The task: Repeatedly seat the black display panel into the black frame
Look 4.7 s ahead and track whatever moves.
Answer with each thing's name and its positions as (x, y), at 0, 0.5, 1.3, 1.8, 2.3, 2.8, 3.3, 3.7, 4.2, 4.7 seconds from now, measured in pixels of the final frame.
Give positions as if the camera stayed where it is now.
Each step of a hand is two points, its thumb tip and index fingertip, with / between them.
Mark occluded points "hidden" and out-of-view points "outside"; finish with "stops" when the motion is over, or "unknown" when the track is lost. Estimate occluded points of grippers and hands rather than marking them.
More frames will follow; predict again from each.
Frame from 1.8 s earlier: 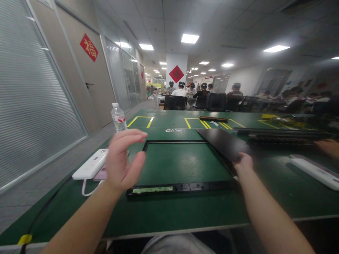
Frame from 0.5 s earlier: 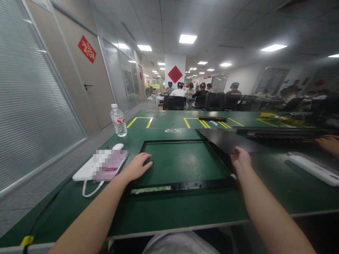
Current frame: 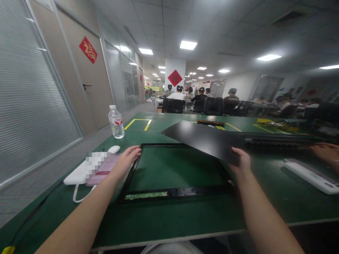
black display panel: (208, 140) (182, 152) (169, 155) (172, 156) (174, 158) (175, 159) (177, 161) stops
left hand: (139, 149)/(141, 148) (136, 150)/(142, 150) (134, 153)/(136, 146) (139, 154)/(136, 146) (141, 156)/(139, 148) (143, 158)/(141, 152) (144, 160)/(143, 155) stops

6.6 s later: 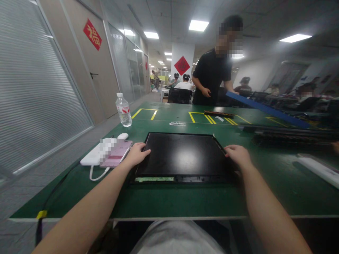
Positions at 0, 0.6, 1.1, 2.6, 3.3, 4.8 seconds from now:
left hand: (150, 151)/(150, 149) (150, 151)/(148, 148) (150, 151)/(148, 149) (151, 154)/(150, 147) (149, 175)/(161, 154) unknown

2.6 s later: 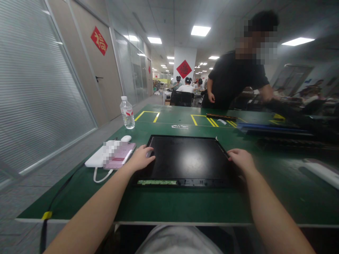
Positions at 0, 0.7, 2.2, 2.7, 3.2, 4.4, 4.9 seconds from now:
left hand: (154, 157)/(153, 150) (152, 178)/(163, 157) unknown

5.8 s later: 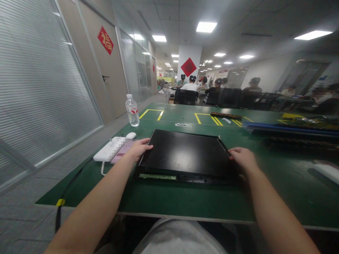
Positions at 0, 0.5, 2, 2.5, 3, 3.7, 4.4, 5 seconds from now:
black display panel: (187, 152) (184, 149) hidden (245, 139) (242, 140) (239, 142) (240, 142) (225, 136)
left hand: (155, 148)/(155, 140) (154, 141)/(155, 133) (158, 151)/(157, 142) (155, 154)/(156, 145) (155, 154)/(157, 146) (154, 154)/(156, 147) (155, 154)/(156, 146) (155, 145)/(155, 138)

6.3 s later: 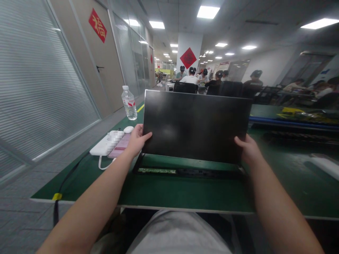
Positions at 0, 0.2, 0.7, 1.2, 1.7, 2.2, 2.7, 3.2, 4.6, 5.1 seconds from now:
black display panel: (195, 126) (193, 132) (190, 140) (190, 141) stops
left hand: (153, 133)/(146, 129) (154, 135)/(149, 131) (158, 141)/(152, 134) stops
right hand: (233, 138)/(235, 133) (230, 141)/(230, 136) (224, 145)/(225, 141) (225, 145)/(225, 142) (224, 145)/(224, 142) stops

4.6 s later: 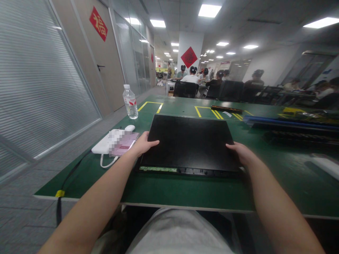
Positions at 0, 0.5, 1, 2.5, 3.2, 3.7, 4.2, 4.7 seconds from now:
left hand: (160, 142)/(154, 134) (160, 141)/(154, 134) (160, 142)/(153, 135) (160, 142)/(153, 135) (160, 142)/(155, 138) (151, 136)/(152, 133) (150, 134)/(149, 129) (152, 137)/(150, 132)
right hand: (224, 147)/(224, 144) (224, 146)/(224, 144) (225, 147)/(223, 144) (226, 147)/(225, 140) (230, 144)/(230, 141) stops

